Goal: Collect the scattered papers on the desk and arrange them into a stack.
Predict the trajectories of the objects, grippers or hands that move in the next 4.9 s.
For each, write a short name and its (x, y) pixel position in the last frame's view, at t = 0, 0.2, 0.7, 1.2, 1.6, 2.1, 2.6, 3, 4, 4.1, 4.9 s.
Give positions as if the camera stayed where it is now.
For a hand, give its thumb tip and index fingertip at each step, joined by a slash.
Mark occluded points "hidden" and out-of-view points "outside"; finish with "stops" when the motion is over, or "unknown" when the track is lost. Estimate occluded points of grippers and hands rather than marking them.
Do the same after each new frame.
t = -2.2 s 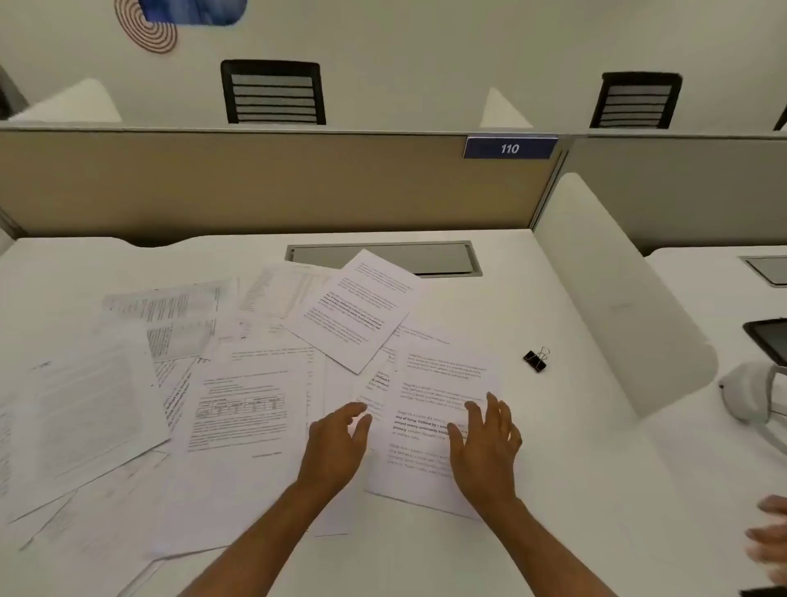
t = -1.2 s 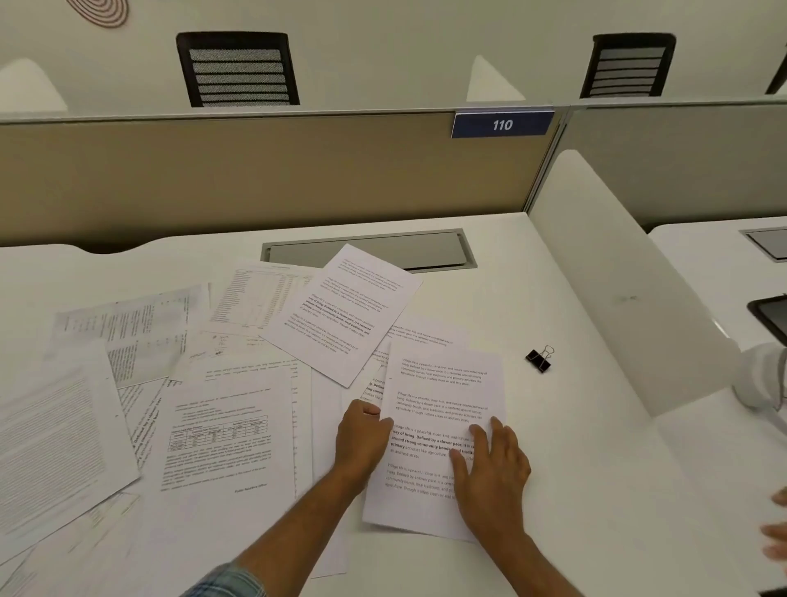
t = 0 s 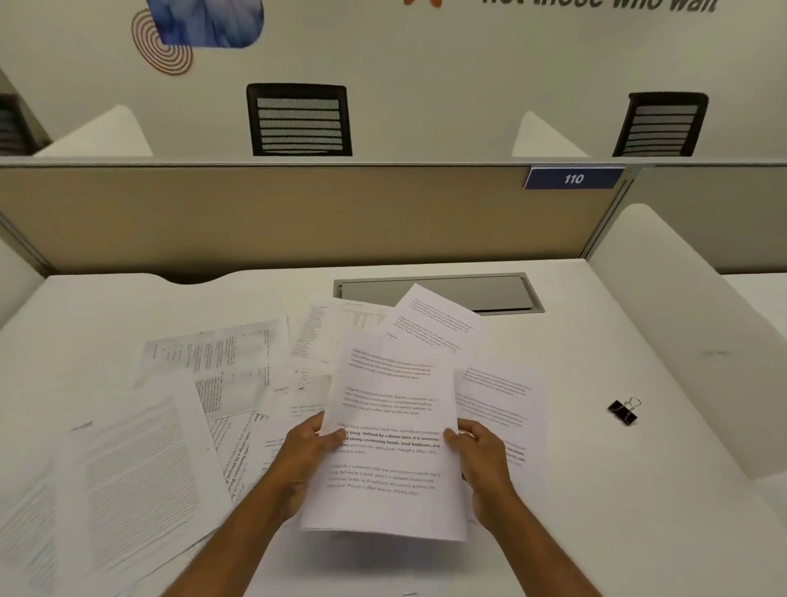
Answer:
stack of printed papers: (390, 437) (344, 396) (370, 362) (384, 358) (382, 356) (409, 355) (403, 397) (399, 429) (417, 437) (427, 436) (490, 432)
sheet with short paragraphs: (428, 330) (428, 330) (444, 333) (450, 328) (449, 333) (466, 330) hidden hidden hidden hidden hidden
sheet with short paragraphs: (498, 425) (498, 425) (498, 425) (498, 425) (498, 425) (498, 425) (498, 425) (501, 437) (535, 431) (537, 435) (589, 435)
left hand: (346, 430)/(347, 414) (304, 403)/(306, 387) (333, 367)/(336, 359) (349, 349)/(352, 349) (348, 351)/(351, 351) (370, 344)/(370, 332) (371, 399)/(372, 381) (366, 438)/(367, 418) (380, 444)/(381, 425) (387, 445)/(388, 426) (440, 420)/(438, 412)
right hand: (447, 432)/(448, 425) (445, 392)/(465, 384) (439, 359)/(481, 340) (441, 344)/(474, 332) (452, 359)/(448, 356) (463, 361)/(456, 356) (448, 385)/(440, 375) (490, 448)/(537, 423) (558, 438)/(554, 430) (557, 439)/(552, 430) (573, 440)/(559, 429)

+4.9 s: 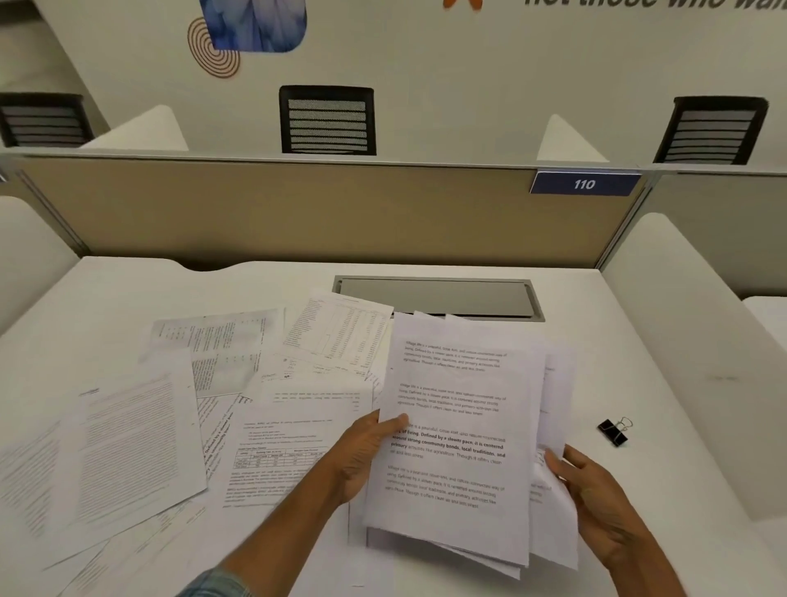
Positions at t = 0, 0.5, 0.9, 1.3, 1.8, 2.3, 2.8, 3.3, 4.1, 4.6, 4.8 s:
stack of printed papers: (457, 437) (419, 457) (334, 480) (307, 488) (291, 490) (277, 497) (225, 497) (192, 460) (237, 482) (257, 500) (264, 503)
sheet with text and small table: (280, 474) (280, 474) (280, 474) (243, 438) (232, 432) hidden hidden hidden hidden hidden hidden
text sheet with blue logo: hidden hidden hidden hidden hidden (179, 493) (179, 493) (220, 473) (223, 478) hidden hidden
left hand: (407, 420)/(410, 412) (369, 438)/(375, 425) (294, 475)/(297, 456) (258, 476)/(245, 460) (248, 472)/(247, 457) (222, 491)/(220, 457) (191, 504)/(203, 477) (146, 468)/(162, 443) (193, 484)/(215, 464) (209, 497)/(216, 473) (221, 496)/(222, 471)
right hand: (544, 455)/(533, 442) (492, 449)/(476, 449) (377, 480)/(378, 460) (353, 492)/(371, 471) (342, 500)/(352, 488) (324, 498)/(344, 470) (253, 490)/(260, 471) (316, 476)/(372, 432) (334, 464)/(338, 445) (357, 458)/(369, 446) (370, 468)/(402, 448)

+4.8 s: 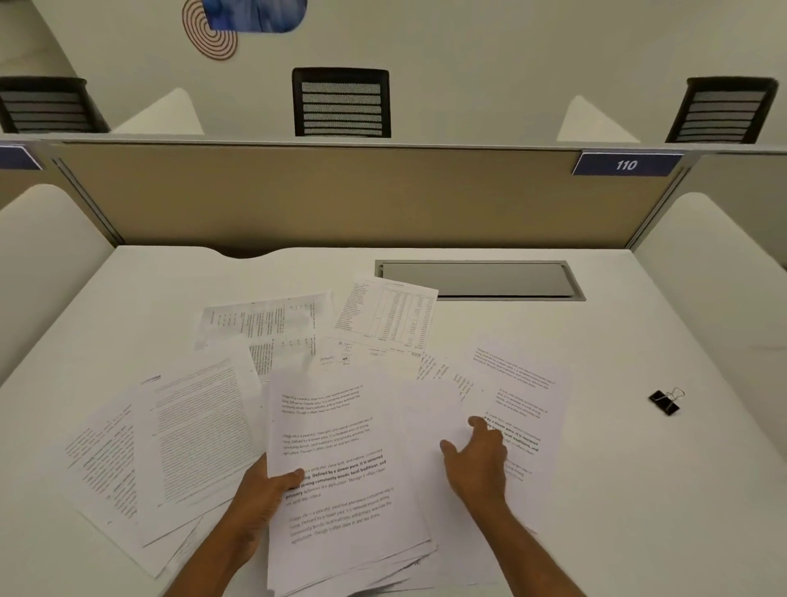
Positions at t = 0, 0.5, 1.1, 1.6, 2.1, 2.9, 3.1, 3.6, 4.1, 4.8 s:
stack of printed papers: (344, 478) (353, 469) (373, 444) (360, 401) (347, 366) (340, 357) (336, 352) (338, 383) (312, 385) (341, 386)
blank white sheet: (437, 480) (437, 467) (460, 479) hidden hidden hidden hidden hidden hidden hidden
faint spreadsheet sheet: (386, 316) (386, 316) (386, 316) (386, 316) (386, 316) (398, 320) (412, 329) hidden hidden hidden
sheet full of text: (440, 373) (440, 373) (440, 373) (440, 373) (440, 373) (440, 373) (440, 373) (440, 373) (420, 396) (441, 360)
left hand: (306, 473)/(300, 450) (309, 473)/(308, 452) (329, 430)/(334, 414) (318, 394)/(314, 374) (317, 369)/(317, 352) (310, 362)/(311, 349) (305, 355)/(308, 342) (306, 376)/(311, 366) (276, 390)/(279, 371) (308, 390)/(313, 374)
right hand: (444, 442)/(470, 422) (447, 451)/(436, 443) (437, 424)/(426, 406) (403, 368)/(402, 362) (396, 334)/(402, 332) (414, 327)/(407, 318) (419, 329)/(415, 323) (389, 363)/(382, 363) (421, 381)/(454, 348) (471, 357)/(466, 354)

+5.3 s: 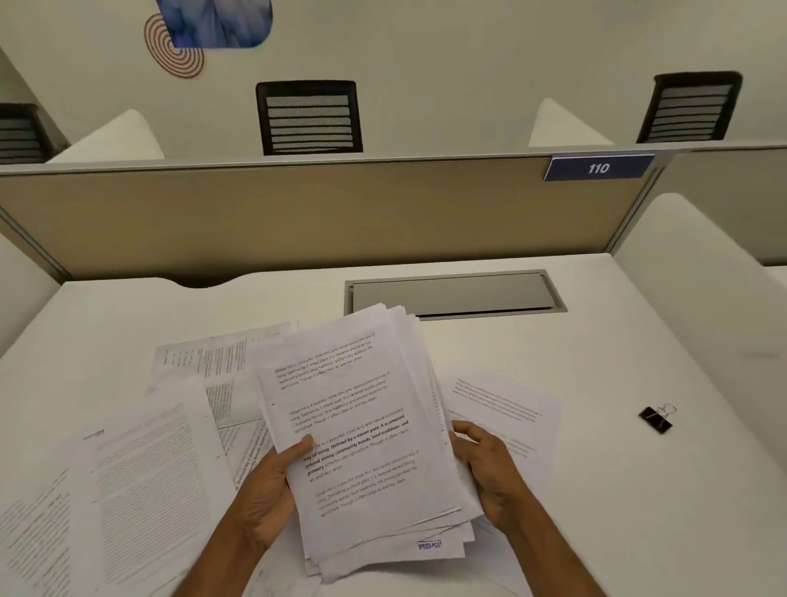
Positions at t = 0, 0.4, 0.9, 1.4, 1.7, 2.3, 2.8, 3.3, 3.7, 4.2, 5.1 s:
stack of printed papers: (359, 441) (379, 458) (393, 476) (393, 472) (420, 470) (393, 494) (294, 522) (106, 511) (109, 519) (95, 523) (114, 500)
sheet with short paragraphs: (498, 449) (498, 449) (494, 456) (491, 465) (532, 472) hidden hidden hidden hidden hidden hidden
sheet with dense fine print: (148, 492) (148, 492) (148, 492) (148, 492) (148, 492) (148, 492) (148, 492) (148, 492) (199, 422) (212, 451) hidden
left hand: (313, 443)/(317, 423) (331, 445)/(323, 418) (350, 456)/(343, 433) (352, 456)/(348, 434) (370, 452)/(375, 432) (334, 486)/(340, 464) (257, 534)/(267, 504) (57, 537)/(69, 510) (65, 541)/(73, 524) (50, 539)/(57, 518) (73, 526)/(78, 495)
right hand: (442, 437)/(438, 429) (480, 451)/(484, 445) (484, 471)/(540, 431) (521, 464)/(509, 453) (542, 450)/(531, 447) (478, 427)/(451, 444) (319, 480)/(316, 474) (194, 468)/(234, 433) (173, 471)/(213, 445) (205, 462)/(198, 451) (234, 406)/(246, 398)

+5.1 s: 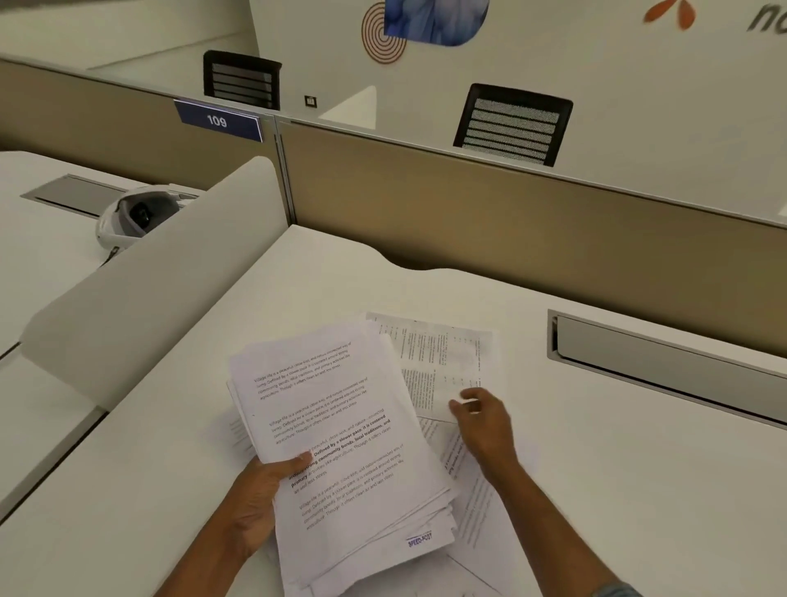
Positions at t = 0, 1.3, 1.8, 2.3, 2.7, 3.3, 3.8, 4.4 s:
stack of printed papers: (341, 449) (397, 406) (425, 440) (350, 488) (255, 493) (248, 496) (305, 505) (346, 517)
grey sheet with printed tables: (437, 366) (468, 340) (509, 388) (448, 456) hidden hidden hidden hidden
sheet with wide-spaced text: (234, 437) (234, 437) (234, 437) (234, 437) (234, 437) (346, 420) (413, 461) hidden
sheet with short paragraphs: (480, 499) (480, 499) (480, 499) (480, 499) (480, 499) (480, 499) (480, 499) (464, 445)
left hand: (313, 460)/(311, 430) (373, 421)/(375, 406) (400, 454)/(399, 434) (313, 496)/(314, 468) (219, 503)/(229, 472) (211, 508)/(217, 477) (266, 525)/(271, 488) (309, 527)/(310, 495)
right hand: (451, 403)/(458, 398) (503, 366)/(501, 366) (533, 483)/(524, 466) (473, 467)/(467, 472) (363, 439)/(367, 410) (347, 452)/(368, 414) (407, 479)/(397, 467) (453, 446)/(450, 451)

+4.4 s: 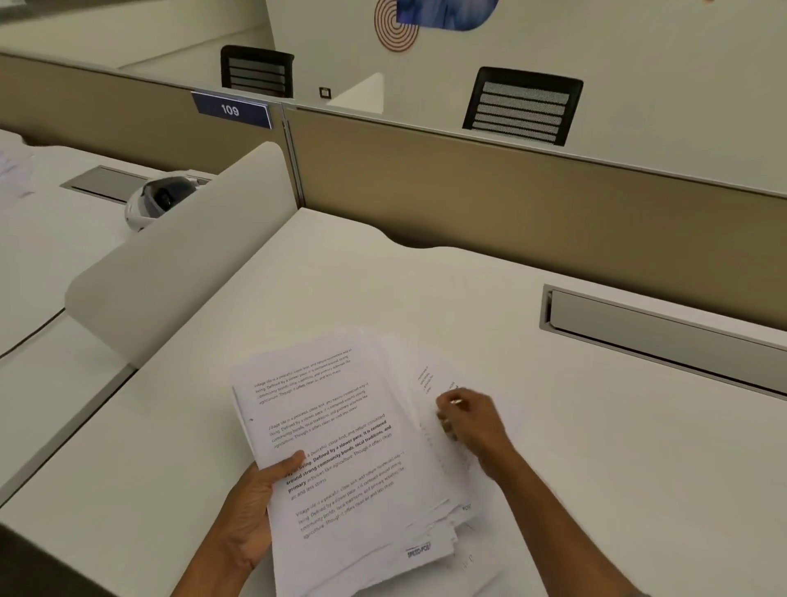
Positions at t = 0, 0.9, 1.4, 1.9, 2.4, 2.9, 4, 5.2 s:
stack of printed papers: (341, 458) (366, 468) (369, 490) (303, 522) (270, 531) (286, 525) (342, 527) (254, 479)
sheet with short paragraphs: (449, 400) (458, 408) (465, 439) hidden hidden hidden hidden hidden
table sheet with handwriting: (473, 560) (473, 560) (473, 560) (473, 560) (409, 471) (416, 466) (418, 443) hidden
left hand: (306, 462)/(309, 440) (325, 474)/(318, 444) (313, 496)/(317, 474) (253, 534)/(265, 503) (233, 556)/(252, 527) (246, 549)/(265, 520) (288, 532)/(277, 496) (230, 523)/(242, 479)
right hand: (439, 401)/(437, 406) (478, 406)/(485, 415) (462, 466)/(454, 461) (453, 481)/(456, 473) (423, 535)/(458, 465) (430, 524)/(455, 496) (435, 512)/(426, 494) (417, 510)/(453, 460)

